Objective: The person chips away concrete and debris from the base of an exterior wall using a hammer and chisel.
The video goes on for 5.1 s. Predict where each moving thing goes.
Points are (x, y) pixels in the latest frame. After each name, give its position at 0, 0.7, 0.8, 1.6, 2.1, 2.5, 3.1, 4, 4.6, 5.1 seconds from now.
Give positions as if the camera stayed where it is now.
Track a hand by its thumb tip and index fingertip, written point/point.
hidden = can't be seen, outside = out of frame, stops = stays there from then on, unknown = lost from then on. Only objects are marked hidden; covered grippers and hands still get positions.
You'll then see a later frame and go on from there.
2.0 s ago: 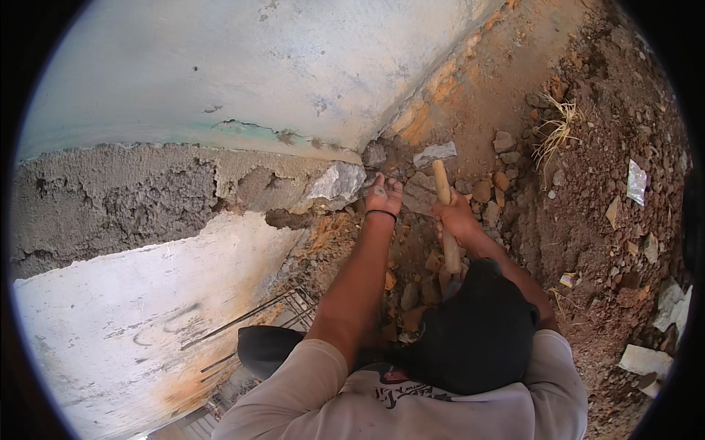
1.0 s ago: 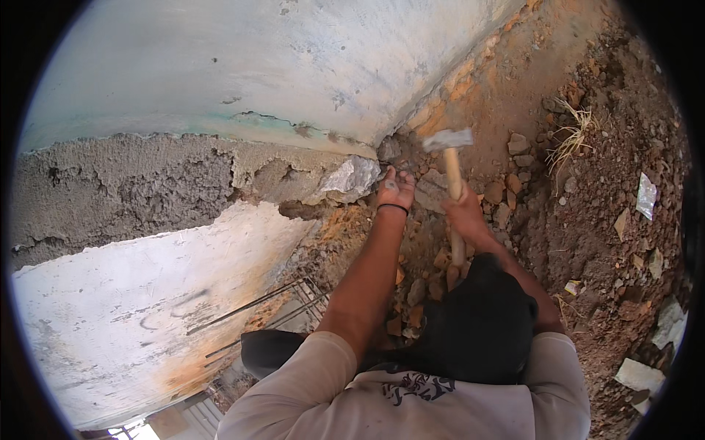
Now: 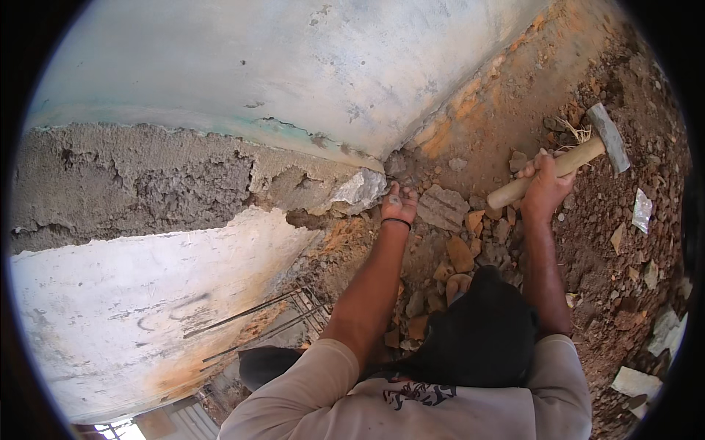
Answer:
wooden-handled hammer: (571, 161) (506, 197) (499, 217) (465, 167) (522, 246) (434, 246) (467, 244) (428, 239) (508, 238) (462, 243)
steel chisel: (397, 191) (391, 217) (392, 216) (413, 204) (409, 202) (405, 201) (407, 203) (413, 199) (421, 205) (419, 200)
left hand: (392, 182)/(396, 180) (392, 215)/(399, 217) (392, 210)/(400, 213) (410, 195)/(418, 198) (403, 189)/(410, 190) (399, 189)/(407, 189) (404, 191)/(413, 191) (397, 192)/(407, 192) (418, 194)/(422, 196) (411, 186)/(416, 186)
right hand: (527, 161)/(535, 160) (489, 218)/(497, 208) (485, 231)/(491, 222) (453, 168)/(460, 171) (505, 229)/(514, 234) (425, 246)/(433, 241) (456, 246)/(466, 241) (424, 252)/(432, 246) (491, 233)/(499, 229) (453, 242)/(467, 237)

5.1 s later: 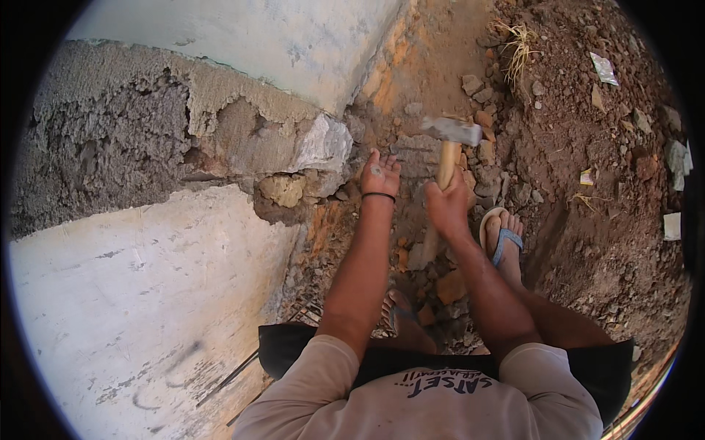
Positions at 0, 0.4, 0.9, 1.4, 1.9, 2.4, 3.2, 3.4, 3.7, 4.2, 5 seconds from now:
wooden-handled hammer: (447, 170) (566, 103) (515, 104) (437, 171) (456, 157) (523, 134) (434, 169) (556, 96) (381, 196) (486, 119) (477, 167)
steel chisel: (381, 163) (373, 152) (374, 161) (374, 159) (379, 153) (374, 150) (376, 146) (375, 147) (351, 181) (366, 181) (371, 169)
left hand: (367, 150)/(372, 152) (358, 146)/(366, 144) (363, 151)/(369, 154) (360, 152)/(367, 156) (359, 149)/(369, 150) (360, 143)/(371, 145) (358, 144)/(367, 147) (360, 146)/(367, 151) (352, 169)/(360, 163) (383, 175)/(378, 183) (364, 150)/(371, 154)
right hand: (439, 173)/(449, 163) (530, 90)/(541, 96) (483, 115)/(491, 111) (425, 182)/(431, 167) (442, 165)/(453, 150) (480, 134)/(495, 123) (419, 176)/(425, 162) (513, 91)/(525, 91) (387, 209)/(388, 191) (458, 130)/(467, 122) (456, 172)/(468, 162)

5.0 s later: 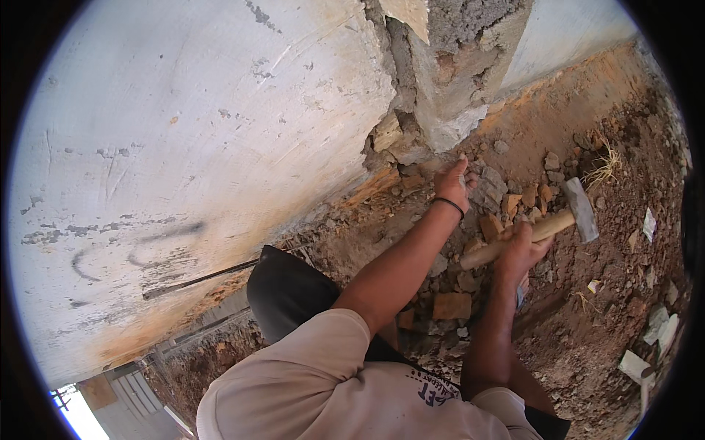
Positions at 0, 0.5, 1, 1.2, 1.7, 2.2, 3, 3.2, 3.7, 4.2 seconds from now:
wooden-handled hammer: (546, 228) (577, 253) (613, 269) (529, 216) (547, 184) (466, 236) (453, 224) (434, 260) (452, 275) (450, 291)
steel chisel: (454, 170) (449, 170) (443, 169) (448, 170) (443, 182) (409, 188) (403, 184) (402, 186) (414, 185) (413, 187)
left hand: (461, 153)/(461, 159) (456, 155)/(457, 159) (451, 157)/(452, 163) (451, 155)/(452, 158) (443, 173)/(449, 181) (415, 173)/(416, 179) (413, 171)/(409, 175) (411, 177)/(407, 180) (427, 176)/(418, 181) (426, 177)/(420, 181)
right hand: (531, 221)/(541, 220) (555, 230)/(564, 229) (598, 240)/(605, 244) (501, 222)/(510, 216) (560, 207)/(566, 189) (483, 242)/(484, 227) (458, 245)/(458, 233) (451, 253)/(452, 240) (464, 266)/(463, 254) (465, 266)/(461, 255)

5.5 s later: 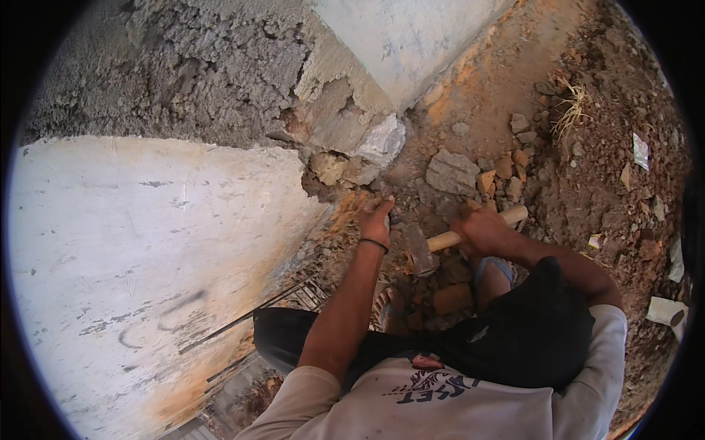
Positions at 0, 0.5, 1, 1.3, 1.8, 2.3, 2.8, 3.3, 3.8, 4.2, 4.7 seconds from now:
wooden-handled hammer: (448, 239) (441, 254) (433, 221) (435, 278) (450, 239) (444, 238) (435, 243) (426, 267) (435, 261) (438, 256) (438, 208)
steel chisel: (388, 209) (384, 203) (383, 202) (375, 204) (395, 211) (385, 200) (385, 199) (377, 194) (380, 195) stops
left hand: (390, 195)/(389, 196) (390, 187)/(389, 190) (389, 183)/(389, 187) (387, 186)/(384, 189) (392, 202)/(391, 200) (385, 184)/(387, 186) (387, 183)/(388, 187) (387, 181)/(387, 183) (390, 179)/(386, 183) (390, 180)/(384, 184) (391, 174)/(384, 178)
right hand: (466, 245)/(462, 230) (451, 243)/(446, 233) (447, 235)/(442, 221) (442, 253)/(432, 241) (462, 245)/(456, 232) (457, 246)/(454, 233) (450, 244)/(441, 231) (443, 253)/(433, 242) (446, 246)/(438, 236) (449, 241)/(443, 231) (457, 222)/(452, 211)

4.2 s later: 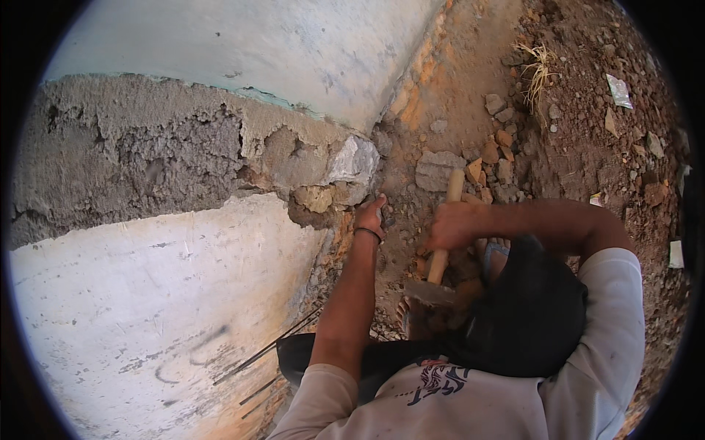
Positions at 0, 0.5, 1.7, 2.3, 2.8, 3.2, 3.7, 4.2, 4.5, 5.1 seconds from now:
wooden-handled hammer: (439, 257) (431, 212) (525, 22) (444, 184) (504, 180) (505, 147) (515, 164) (529, 173) (460, 177) (475, 182)
steel chisel: (380, 210) (380, 207) (414, 151) (410, 154) (408, 151) (435, 193) (422, 158) (413, 149) (416, 149) (410, 156)
left hand: (384, 194)/(381, 199) (384, 188)/(381, 193) (412, 141)/(417, 144) (402, 135)/(405, 142) (393, 137)/(399, 138) (426, 180)/(432, 183) (413, 146)/(420, 147) (414, 141)/(422, 139) (411, 141)/(421, 142) (407, 141)/(417, 140)
right hand: (447, 241)/(439, 233) (452, 221)/(445, 211) unknown

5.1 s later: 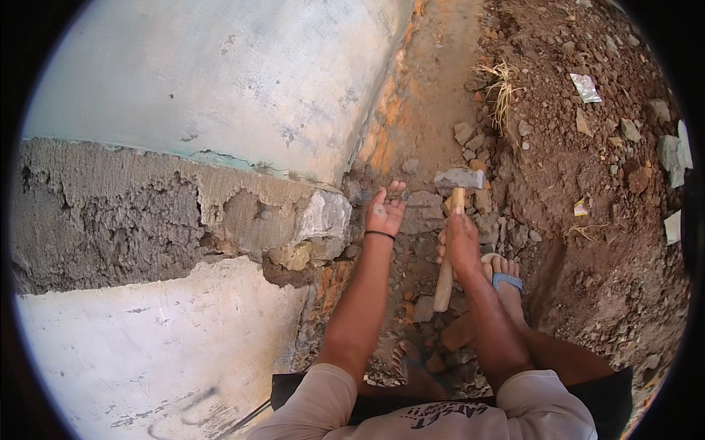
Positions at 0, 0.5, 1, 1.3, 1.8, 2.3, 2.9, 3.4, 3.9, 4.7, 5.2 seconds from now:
wooden-handled hammer: (455, 216) (435, 223) (571, 181) (424, 227) (421, 220) (559, 183) (525, 185) (460, 219) (548, 205) (448, 218) (499, 195)
right hand: (461, 205)/(451, 218) (433, 215)/(429, 230) (581, 178)/(548, 178) (432, 221)/(430, 230) (431, 222)/(429, 231) (561, 177)/(536, 181) (524, 186)/(504, 193) (461, 209)/(453, 223) (542, 202)/(518, 198) (447, 216)/(442, 224) (497, 186)/(484, 201)

